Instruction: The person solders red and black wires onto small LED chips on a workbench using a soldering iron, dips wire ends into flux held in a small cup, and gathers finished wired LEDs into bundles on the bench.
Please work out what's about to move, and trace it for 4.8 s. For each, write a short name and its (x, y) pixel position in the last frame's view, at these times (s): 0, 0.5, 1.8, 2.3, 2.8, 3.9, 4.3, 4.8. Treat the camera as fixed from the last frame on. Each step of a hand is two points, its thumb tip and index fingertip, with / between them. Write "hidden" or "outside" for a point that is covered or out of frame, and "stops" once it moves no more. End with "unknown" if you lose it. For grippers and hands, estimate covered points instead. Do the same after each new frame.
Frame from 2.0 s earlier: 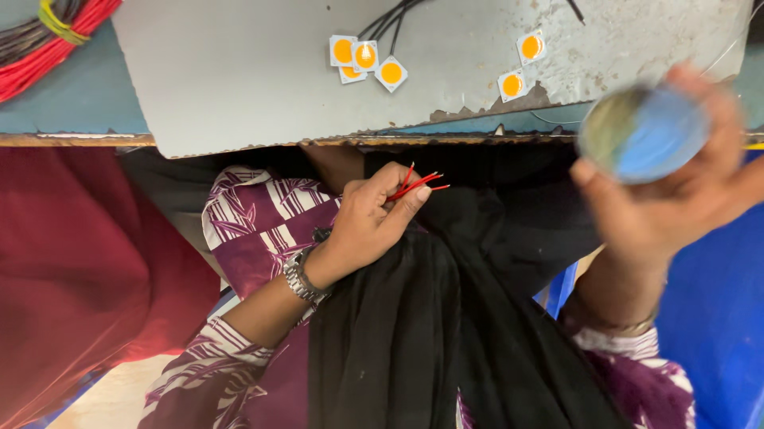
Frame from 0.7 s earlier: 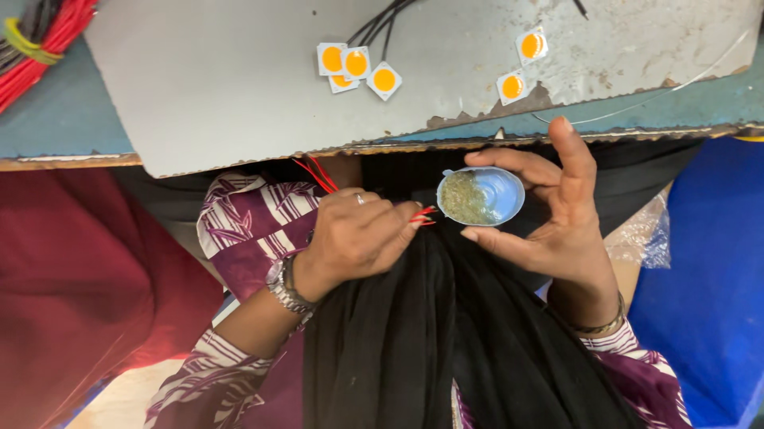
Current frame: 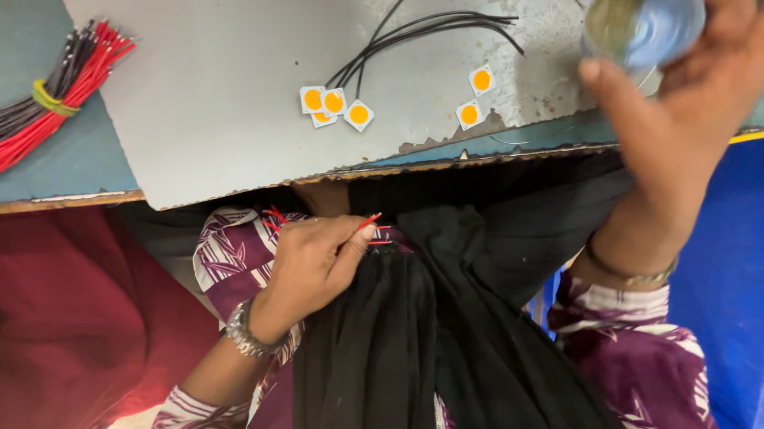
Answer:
small blue flux cup: (642, 26) (441, 193) (640, 15) (640, 15) (640, 15) (640, 15) (640, 15) hidden
small bunch of red wires: (328, 232) (364, 243) (47, 159) (192, 155) (230, 125) (231, 146) stops
yellow and blue soldering iron: hidden hidden hidden hidden hidden (601, 71) (597, 74) (462, 94)
LED chip with black wire: (312, 99) (312, 99) (312, 99) (312, 99) (312, 99) (297, 109) stops
left hand: (372, 231)/(370, 228) (395, 233)/(382, 255) (105, 168)/(105, 154) (249, 140)/(237, 117) (293, 121)/(279, 108) (294, 143)/(284, 119) (302, 152)/(277, 142) (296, 139)/(280, 141)
right hand: (575, 107)/(720, 4) (444, 219)/(453, 148) outside outside unknown

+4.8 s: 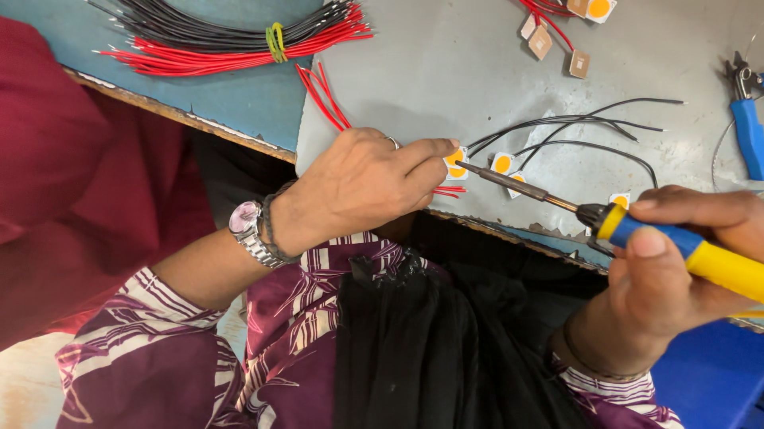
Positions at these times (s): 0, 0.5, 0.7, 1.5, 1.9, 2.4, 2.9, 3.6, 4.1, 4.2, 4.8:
small bunch of red wires: (372, 155) (374, 153) (372, 153) (354, 138) (360, 131) (361, 137) (356, 132) stops
yellow and blue soldering iron: (615, 224) (588, 212) (571, 215) (684, 229) (612, 199) (582, 172) (590, 177) (578, 185) (585, 183) (571, 180) (588, 183)
LED chip with black wire: (455, 156) (454, 154) (454, 153) (442, 128) stops
left hand: (427, 174)/(417, 171) (424, 168)/(414, 167) (423, 167)/(415, 166) (411, 154)/(394, 156) (415, 157)/(412, 140) (416, 158)/(409, 146) (420, 160)/(410, 142) (419, 160)/(421, 129) stops
right hand: (655, 230)/(655, 217) (607, 216)/(628, 208) (586, 219)/(607, 210) (679, 256)/(684, 235) (667, 211)/(668, 198) (615, 168)/(617, 167) (621, 173)/(624, 169) (603, 188)/(616, 174) (612, 187)/(623, 182) (597, 187)/(606, 179) (616, 187)/(626, 177)

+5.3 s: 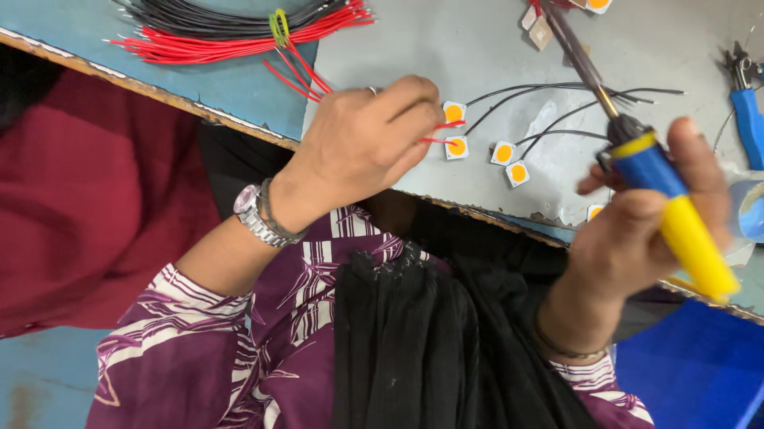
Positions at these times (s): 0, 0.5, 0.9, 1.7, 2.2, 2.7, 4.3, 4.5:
small bunch of red wires: (364, 119) (369, 104) (370, 133) (350, 140) (342, 145) (342, 153) (349, 139) (355, 141)
yellow and blue soldering iron: (634, 145) (531, 99) (523, 100) (551, 142) outside (757, 293) outside (718, 268)
LED chip with black wire: (456, 148) (456, 148) (453, 142) (448, 148) (438, 152) (429, 151) (446, 149) (451, 146)
left hand: (430, 142)/(429, 120) (430, 128)/(427, 112) (421, 148)/(420, 132) (413, 177)/(416, 155) (404, 167)/(394, 166) (395, 165)/(385, 167) (414, 180)/(407, 163) (417, 172)/(406, 163)
right hand: (651, 200)/(670, 145) (471, 147)/(498, 122) (461, 146)/(490, 115) (511, 184)/(545, 153) outside outside outside/(755, 369) (730, 320)/(699, 317)

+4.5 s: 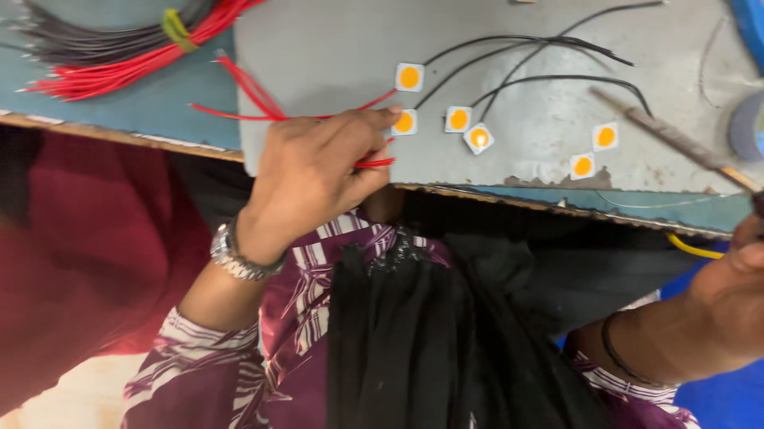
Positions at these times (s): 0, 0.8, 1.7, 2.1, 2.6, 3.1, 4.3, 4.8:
yellow and blue soldering iron: (757, 197) (533, 175) (527, 170) (524, 169) (529, 167) (522, 168) (526, 165) (539, 167)
left hand: (381, 156)/(363, 149) (382, 150)/(367, 145) (384, 145)/(379, 130) (384, 144)/(374, 133) (383, 143)/(382, 126) (383, 140)/(390, 113) stops
right hand: outside/(741, 255) (551, 170)/(567, 165) (541, 164)/(559, 156) (537, 162)/(553, 152) (543, 164)/(562, 153) (536, 162)/(554, 151) (544, 164)/(558, 148) (558, 175)/(571, 158)

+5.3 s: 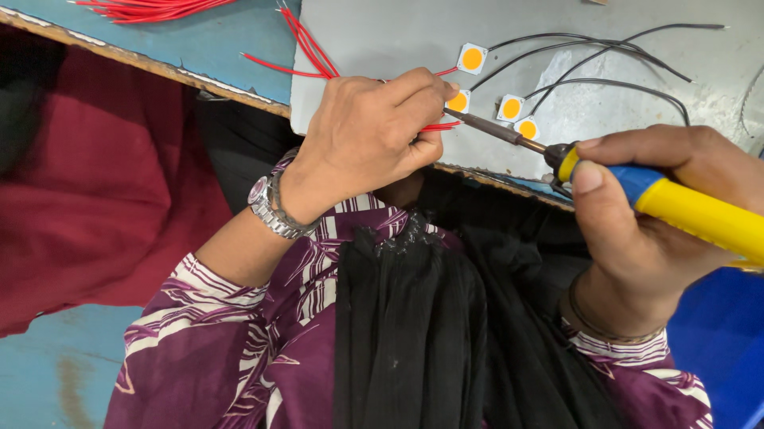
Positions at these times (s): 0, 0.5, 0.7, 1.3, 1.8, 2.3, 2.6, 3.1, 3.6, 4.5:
small bunch of red wires: (361, 100) (359, 100) (359, 100) (359, 99) (359, 99) (354, 90) (338, 68) (343, 65) (410, 113) (393, 135)
yellow and blue soldering iron: (569, 163) (546, 125) (541, 119) (548, 116) (599, 120) (689, 185) (684, 137) (580, 87) (605, 75) (600, 60)
LED chip with black wire: (457, 101) (455, 100) (455, 100) (457, 99) (457, 100) (456, 81) (456, 65) (462, 97) (447, 112) (447, 112)
LED chip with black wire: (511, 107) (511, 107) (511, 107) (511, 107) (511, 107) (511, 107) (511, 107) (497, 115) (496, 119) (494, 125)
left hand: (429, 120)/(438, 98) (425, 123)/(439, 95) (427, 126)/(441, 96) (427, 126)/(442, 97) (426, 125)/(441, 95) (429, 104)/(421, 89) (413, 65)/(410, 53) (400, 91)/(431, 69) (456, 111)/(479, 94) (457, 141)/(446, 136)
right hand: (592, 171)/(604, 156) (557, 119)/(571, 105) (565, 120)/(579, 102) (560, 105)/(573, 92) (621, 119)/(625, 102) (733, 196)/(722, 172) (669, 203)/(718, 145) (529, 124)/(545, 106) (509, 129)/(563, 101) (498, 128)/(560, 93)

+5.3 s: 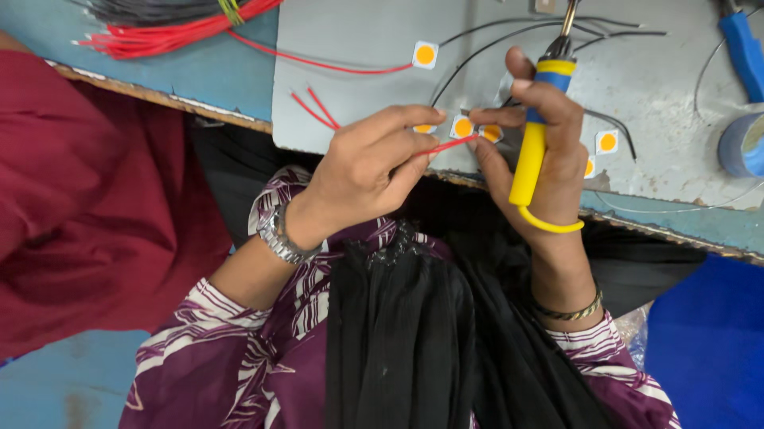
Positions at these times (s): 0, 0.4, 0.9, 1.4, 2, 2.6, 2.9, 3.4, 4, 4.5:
small bunch of red wires: (376, 145) (371, 159) (371, 150) (372, 151) (374, 149) (372, 147) (372, 147) (372, 147) (366, 151) (357, 141)
yellow and blue soldering iron: (555, 68) (548, 78) (590, 108) (665, 212) (657, 198) (675, 197) (675, 197) (701, 201) (700, 211) (688, 203)
left hand: (424, 154)/(428, 146) (430, 157)/(428, 153) (439, 155)/(437, 135) (441, 162)/(435, 140) (445, 167)/(435, 140) (444, 166)/(437, 135) (444, 166)/(435, 136) (444, 167)/(438, 137) (426, 152)/(408, 152) (405, 147)/(371, 150)
right hand: (474, 138)/(522, 97) (472, 140)/(514, 99) (539, 158)/(576, 123) (718, 228)/(755, 210) (701, 217)/(703, 192) (720, 219)/(726, 194) (721, 219)/(724, 197) (753, 230)/(742, 204) (744, 251)/(741, 206) (729, 239)/(729, 200)

